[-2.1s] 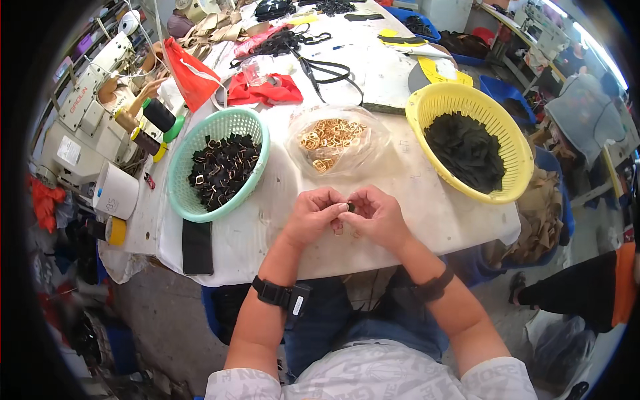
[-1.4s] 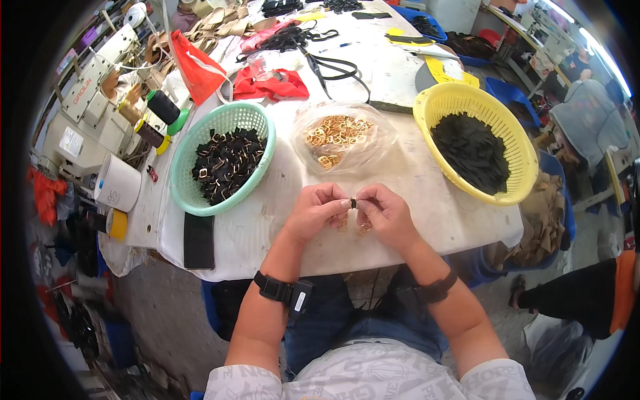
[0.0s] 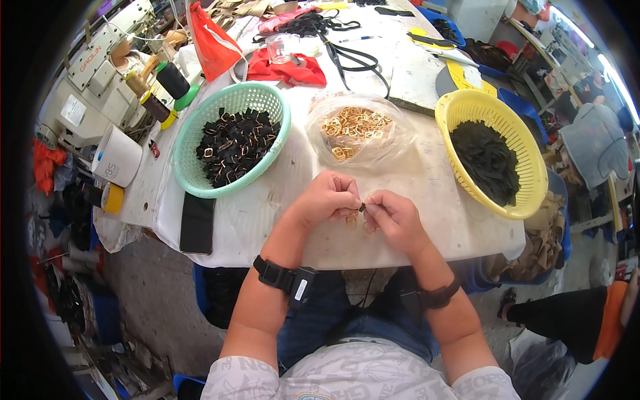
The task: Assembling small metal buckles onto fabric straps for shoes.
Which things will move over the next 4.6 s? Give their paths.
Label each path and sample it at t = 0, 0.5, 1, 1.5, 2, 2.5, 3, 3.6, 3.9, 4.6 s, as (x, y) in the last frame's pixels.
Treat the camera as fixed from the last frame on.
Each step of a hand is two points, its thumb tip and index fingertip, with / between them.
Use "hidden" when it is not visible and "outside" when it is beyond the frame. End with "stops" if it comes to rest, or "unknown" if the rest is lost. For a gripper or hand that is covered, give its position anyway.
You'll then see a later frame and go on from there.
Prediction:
short black fabric strap: (362, 207) (362, 209) (366, 204) (367, 182) (375, 188) (373, 183) (377, 183) (379, 183) (376, 184) hidden
small gold metal buckle: (363, 207) (364, 209) (367, 202) (368, 181) (373, 185) (373, 185) (376, 183) (384, 180) (375, 184) hidden
left hand: (360, 202)/(354, 203) (360, 204)/(357, 204) (363, 198)/(358, 201) (362, 179)/(365, 181) (366, 184)/(367, 186) (368, 184)/(367, 183) (371, 189)/(374, 181) (375, 191)/(379, 184) (374, 191)/(378, 184) (372, 190)/(375, 189)
right hand: (370, 208)/(368, 210) (370, 209)/(366, 210) (373, 204)/(369, 208) (374, 193)/(373, 183) (371, 197)/(374, 179) (380, 190)/(380, 183) (385, 185)/(387, 181) (391, 178)/(388, 182) (384, 186)/(385, 186) (370, 193)/(374, 186)

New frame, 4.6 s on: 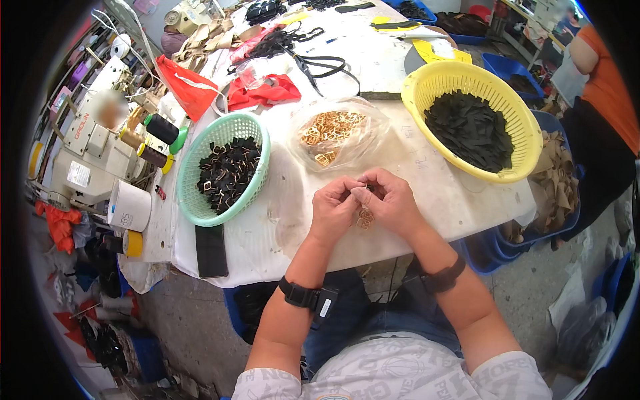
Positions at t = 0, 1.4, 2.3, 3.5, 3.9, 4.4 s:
right hand: (356, 191)/(360, 183) (385, 169)/(382, 171) (377, 173)/(373, 177) (375, 182)/(376, 174) (376, 181)/(374, 178) (373, 182)/(376, 182)

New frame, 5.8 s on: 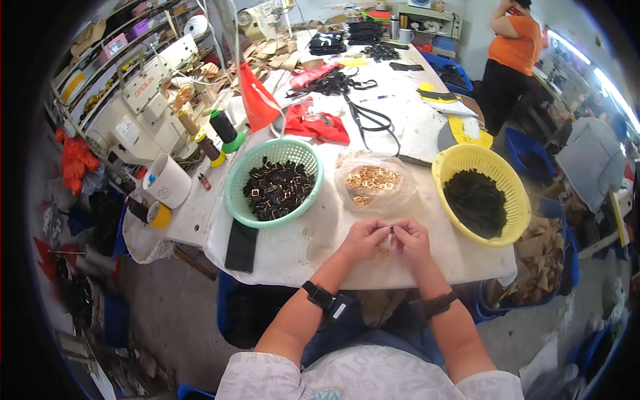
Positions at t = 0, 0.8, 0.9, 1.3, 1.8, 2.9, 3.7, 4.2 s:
left hand: (388, 229)/(390, 230) (388, 235)/(391, 230) (386, 234)/(390, 229) (385, 231)/(388, 234) (389, 228)/(392, 230) (356, 233)/(357, 232) (355, 246)/(358, 240) (359, 252)/(358, 246)
right hand: (396, 226)/(394, 224) (399, 221)/(396, 222) (399, 222)/(396, 222) (399, 222)/(396, 222) (398, 225)/(395, 224) (497, 214)/(492, 210) (497, 202)/(497, 202) (432, 242)/(436, 240)

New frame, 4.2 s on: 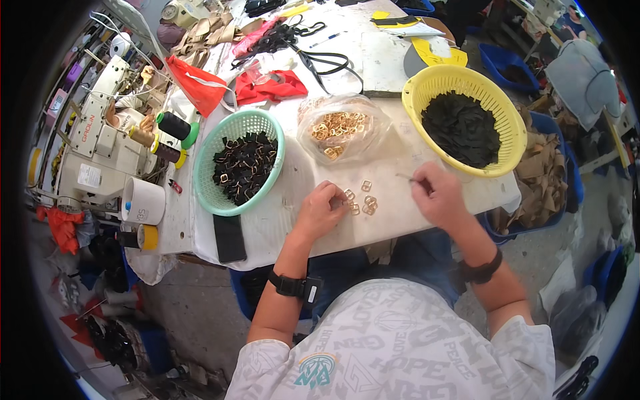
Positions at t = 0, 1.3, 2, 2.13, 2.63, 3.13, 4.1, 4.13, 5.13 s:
short black fabric strap: (412, 180) (366, 196) (366, 199) (364, 202) (363, 216) (360, 209) (366, 206) stops
small gold metal buckle: (343, 201) (359, 193) (361, 195) (362, 197) (366, 205) (360, 199) stops
left hand: (344, 207)/(342, 201) (349, 194)/(355, 193) (353, 200)/(358, 194) (356, 200)/(358, 194) (358, 206)/(356, 197) (351, 198)/(353, 200) (358, 206)/(361, 208) (359, 207)/(362, 208) (355, 204)/(357, 203)
right hand: (419, 182)/(423, 179) (370, 201)/(368, 200) (374, 189)/(372, 196) (374, 190)/(373, 197) (377, 198)/(376, 206) (369, 204)/(366, 212) (371, 201)/(372, 209) (372, 198)/(373, 206) (371, 204)/(372, 210)

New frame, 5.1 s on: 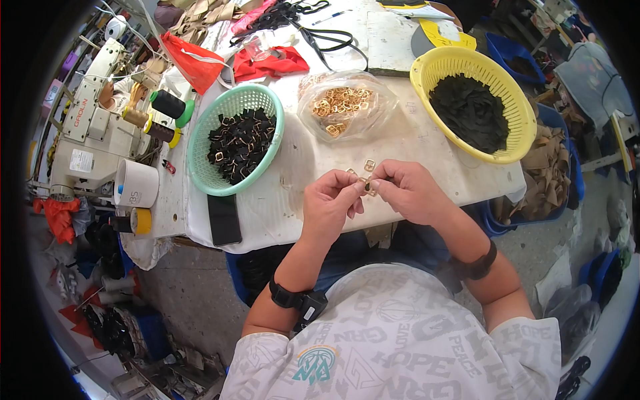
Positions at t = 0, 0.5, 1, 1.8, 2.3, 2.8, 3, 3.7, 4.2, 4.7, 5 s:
short black fabric strap: (368, 186) (368, 184) (385, 163) (374, 174) (375, 173) (371, 174) stops
left hand: (358, 184)/(361, 183) (357, 184)/(360, 183) (350, 176)/(351, 179) (352, 175)/(356, 177) (356, 176)/(357, 177) (350, 175)/(352, 174) (350, 175)/(351, 174) (353, 175)/(353, 174) (356, 178)/(356, 176) (364, 182)/(366, 180) (354, 179)/(356, 178)
right hand: (376, 184)/(376, 191) (377, 183)/(378, 188) (390, 167)/(382, 166) (384, 180)/(385, 177) (381, 174)/(378, 169) (374, 181)/(371, 170) (375, 184)/(371, 173) (377, 182)/(372, 175) (376, 176)/(372, 180) (376, 181)/(373, 187) (388, 168)/(382, 172)

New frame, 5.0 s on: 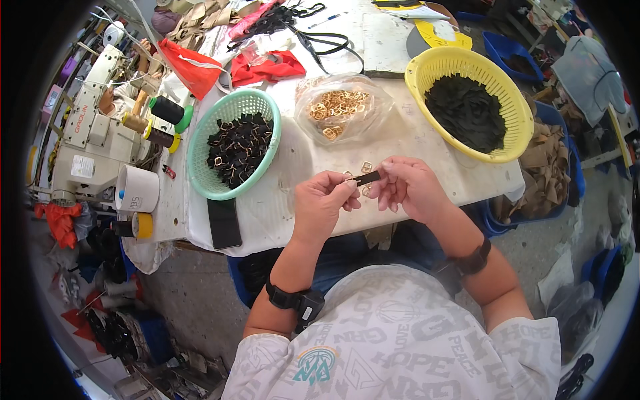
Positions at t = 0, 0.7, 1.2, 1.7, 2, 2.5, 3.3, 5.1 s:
right hand: (384, 170)/(378, 174) (376, 182)/(374, 187) (380, 184)/(377, 187) (381, 183)/(379, 186) (381, 187)/(382, 185) (382, 184)/(384, 179) (381, 186)/(381, 185) (378, 190)/(379, 188)

